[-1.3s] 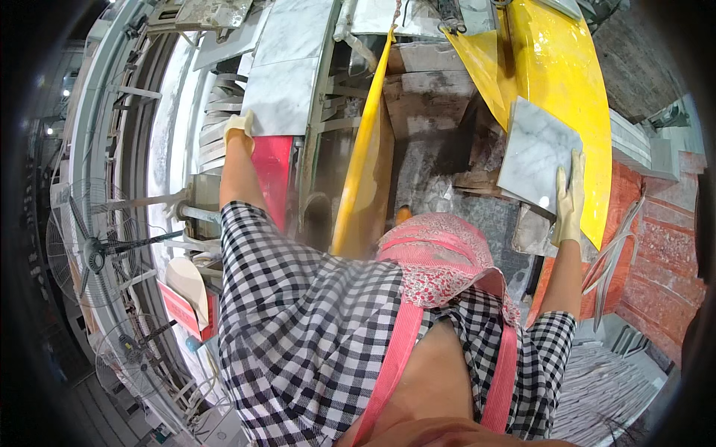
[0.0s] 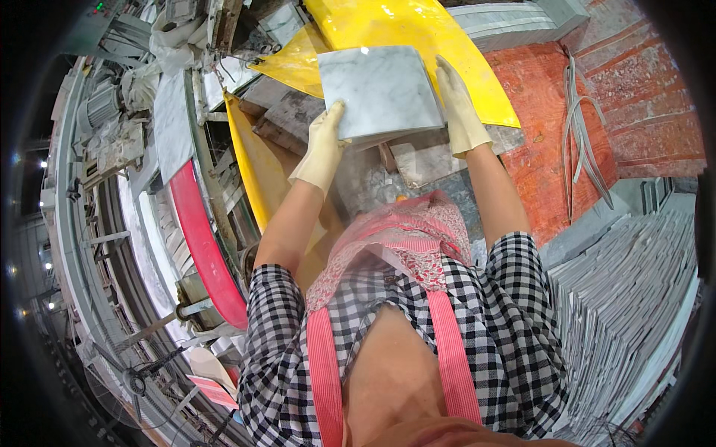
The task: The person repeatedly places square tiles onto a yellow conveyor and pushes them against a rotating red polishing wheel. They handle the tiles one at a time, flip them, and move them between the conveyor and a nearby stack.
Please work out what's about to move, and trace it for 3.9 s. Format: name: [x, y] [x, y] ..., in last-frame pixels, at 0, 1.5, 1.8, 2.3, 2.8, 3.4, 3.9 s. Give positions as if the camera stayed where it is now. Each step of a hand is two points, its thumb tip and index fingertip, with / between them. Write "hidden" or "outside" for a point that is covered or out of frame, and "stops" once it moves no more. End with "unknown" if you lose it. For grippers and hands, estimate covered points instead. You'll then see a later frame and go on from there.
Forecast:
square white marble tile: [378, 92] [387, 105] [403, 105] [405, 114] [408, 118] outside outside
left hand: [338, 100]/[345, 104] [359, 117]/[367, 118] [366, 122]/[381, 125] [374, 127]/[381, 136] [372, 129]/[367, 142] outside outside
right hand: [438, 68]/[438, 57] [421, 105]/[431, 80] [435, 107]/[452, 80] [432, 113]/[460, 105] [449, 119]/[453, 118] outside outside

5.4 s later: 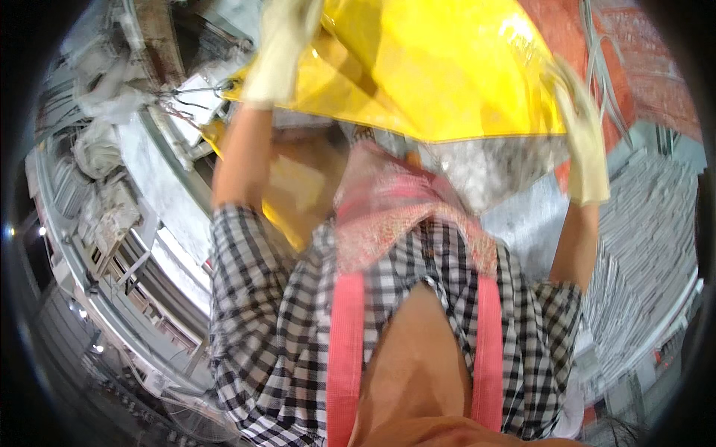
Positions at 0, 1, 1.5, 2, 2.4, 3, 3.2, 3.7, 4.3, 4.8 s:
left hand: outside [271, 275]/[245, 275] [269, 272]/[242, 281] [267, 271]/[245, 280] [298, 212]/[271, 202] [441, 67]/[410, 44] [452, 78]/[424, 52] [456, 83]/[428, 57] [453, 78]/[423, 53] [375, 140]/[346, 124]
right hand: [555, 85]/[556, 61] [536, 156]/[547, 131] [528, 153]/[537, 128] [527, 151]/[538, 130] [549, 147]/[544, 130] unknown

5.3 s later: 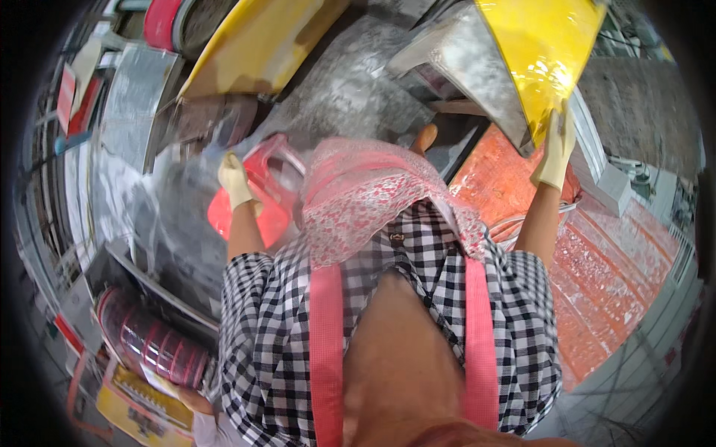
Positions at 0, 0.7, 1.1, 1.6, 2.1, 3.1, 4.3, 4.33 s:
left hand: [231, 152]/[231, 149] [233, 94]/[235, 87] [232, 29]/[234, 21] outside outside outside outside outside
right hand: [554, 112]/[561, 103] [537, 108]/[550, 99] [545, 124]/[556, 114] [563, 143]/[572, 139] [545, 176]/[551, 170] [528, 115]/[531, 104] [522, 15]/[517, 12] [522, 15]/[518, 13]

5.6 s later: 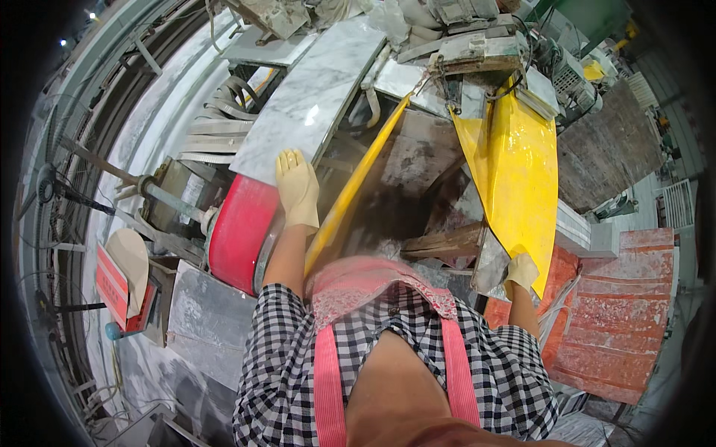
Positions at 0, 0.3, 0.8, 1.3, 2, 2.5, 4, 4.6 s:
left hand: [306, 164]/[295, 150] [305, 165]/[295, 153] [306, 167]/[297, 155] [304, 169]/[295, 156] [302, 171]/[294, 158] [300, 172]/[291, 159] stops

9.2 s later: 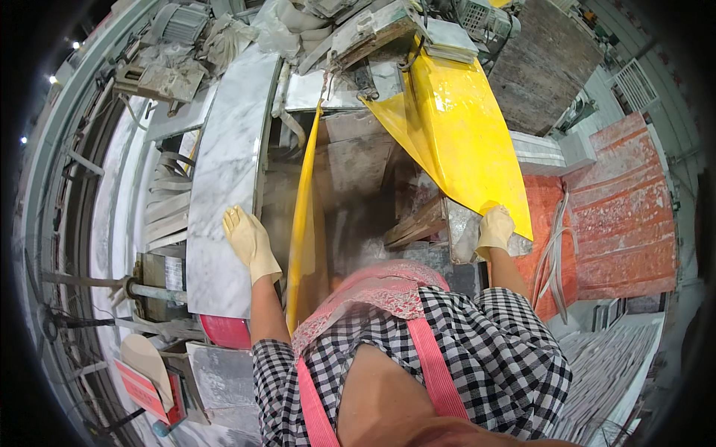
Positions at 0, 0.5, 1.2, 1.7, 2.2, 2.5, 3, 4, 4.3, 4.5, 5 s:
square white marble tile: [220, 279] [220, 279] [220, 279] [220, 279] [220, 279] [220, 279] [220, 279] [218, 298] [218, 300] [216, 301] [215, 307]
left hand: [247, 215]/[236, 207] [243, 215]/[233, 208] [242, 216]/[231, 208] [243, 216]/[232, 209] [243, 216]/[231, 209] [242, 216]/[232, 209] [227, 222]/[219, 211] [193, 303]/[179, 306] [192, 306]/[180, 308] [192, 308]/[179, 310] [192, 311]/[179, 313]

